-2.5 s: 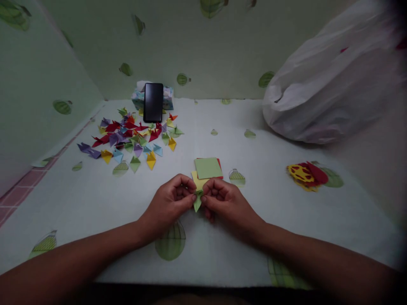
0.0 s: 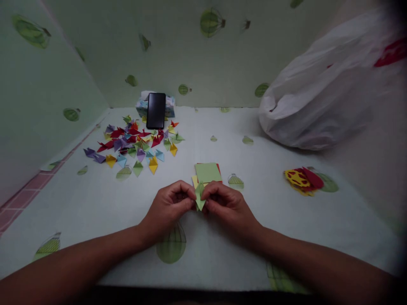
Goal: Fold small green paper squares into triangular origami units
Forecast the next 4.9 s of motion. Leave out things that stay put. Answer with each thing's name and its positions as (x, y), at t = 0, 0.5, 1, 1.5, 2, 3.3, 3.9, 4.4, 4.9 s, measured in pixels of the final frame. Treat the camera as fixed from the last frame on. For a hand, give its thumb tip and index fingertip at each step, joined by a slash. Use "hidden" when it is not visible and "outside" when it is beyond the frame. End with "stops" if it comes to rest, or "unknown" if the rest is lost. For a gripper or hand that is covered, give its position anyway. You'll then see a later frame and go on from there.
folded green origami paper: (200, 197) (198, 196) (200, 203) (198, 195) (201, 193) (202, 207) (203, 203) (203, 197) (201, 194)
left hand: (198, 200)/(194, 200) (201, 197)/(195, 202) (204, 210)/(197, 216) (202, 200)/(200, 205) (198, 196)/(193, 195) (195, 197)/(193, 205) (196, 202)/(190, 205) (198, 199)/(197, 197) (202, 201)/(194, 206)
right hand: (204, 203)/(204, 201) (204, 196)/(205, 192) (202, 196)/(206, 200) (202, 195)/(210, 203) (203, 191)/(210, 200) (203, 198)/(209, 208) (196, 210)/(199, 211) (202, 200)/(202, 203) (205, 193)/(211, 200)

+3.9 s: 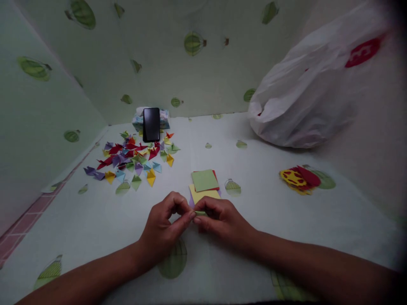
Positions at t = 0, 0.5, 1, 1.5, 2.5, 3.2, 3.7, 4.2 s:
folded green origami paper: (199, 213) (200, 206) (197, 203) (197, 202) (201, 213) (199, 206) (198, 210) (195, 206)
left hand: (192, 212)/(186, 215) (195, 208)/(194, 207) (199, 210)/(192, 216) (199, 209)/(193, 217) (203, 215)/(193, 228) (193, 204)/(186, 218) (194, 206)/(189, 218) (197, 213)/(191, 203)
right hand: (193, 220)/(196, 221) (199, 209)/(199, 212) (201, 201)/(208, 208) (198, 208)/(207, 215) (198, 204)/(209, 220) (203, 197)/(213, 218) (199, 203)/(209, 220) (200, 202)/(207, 218)

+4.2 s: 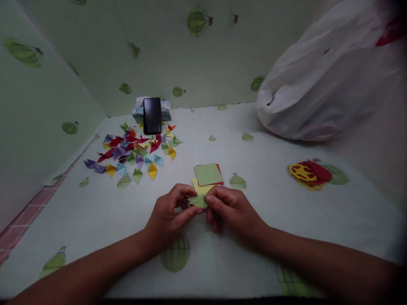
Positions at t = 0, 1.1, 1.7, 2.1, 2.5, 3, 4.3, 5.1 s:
folded green origami paper: (198, 202) (200, 204) (200, 209) (204, 214) (204, 214) (201, 200) (202, 203) (204, 202)
left hand: (200, 208)/(194, 198) (195, 204)/(191, 210) (198, 210)/(193, 214) (200, 206)/(196, 195) (200, 208)/(199, 214) (198, 200)/(194, 210) (203, 203)/(196, 213) (201, 205)/(197, 216)
right hand: (204, 197)/(211, 213) (204, 205)/(210, 221) (201, 210)/(206, 215) (201, 207)/(208, 215) (203, 205)/(207, 215) (202, 198)/(211, 212) (207, 189)/(213, 204) (202, 197)/(210, 209)

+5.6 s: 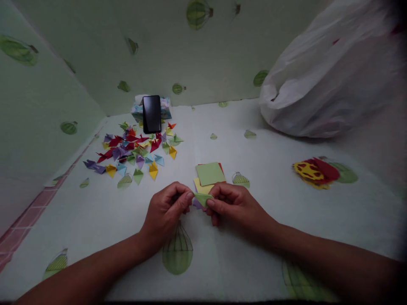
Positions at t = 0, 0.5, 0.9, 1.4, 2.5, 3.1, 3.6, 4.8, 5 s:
folded green origami paper: (203, 200) (202, 206) (204, 208) (204, 212) (204, 203) (203, 197) (202, 201) (205, 207) (201, 201)
left hand: (192, 193)/(191, 202) (200, 205)/(196, 208) (199, 205)/(200, 202) (200, 203)/(198, 207) (199, 201)/(197, 209) (201, 203)/(198, 214) (203, 204)/(198, 211) (207, 212)/(198, 218) (204, 206)/(198, 213)
right hand: (205, 202)/(213, 209) (202, 207)/(207, 211) (204, 203)/(210, 213) (203, 207)/(211, 215) (204, 200)/(212, 211) (204, 203)/(211, 212) (203, 205)/(215, 214) (209, 192)/(216, 207) (202, 202)/(213, 213)

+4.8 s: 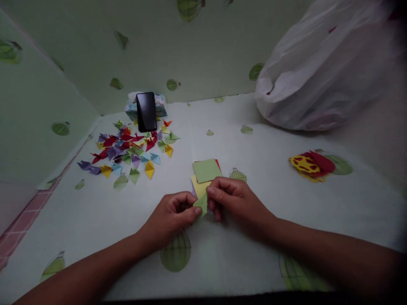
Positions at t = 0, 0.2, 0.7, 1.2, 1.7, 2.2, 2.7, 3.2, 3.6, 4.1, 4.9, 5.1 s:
folded green origami paper: (202, 204) (198, 198) (200, 201) (198, 197) (197, 196) (198, 197) (200, 199) (202, 196) (200, 196) (200, 198) stops
left hand: (204, 208)/(195, 215) (201, 203)/(195, 210) (201, 203)/(197, 211) (196, 196)/(196, 208) (196, 195)/(196, 207) (196, 197)/(197, 207) (198, 201)/(197, 209) (203, 207)/(198, 204) (197, 202)/(197, 207) (199, 204)/(196, 202) (197, 201)/(192, 198) (195, 202)/(192, 199)
right hand: (205, 188)/(213, 203) (199, 199)/(210, 209) (198, 202)/(210, 208) (202, 195)/(205, 204) (201, 195)/(206, 203) (202, 197)/(207, 208) (199, 204)/(208, 205) (203, 206)/(213, 208) (200, 203)/(212, 207) (201, 206)/(207, 206) (204, 203)/(202, 204) (201, 201)/(205, 203)

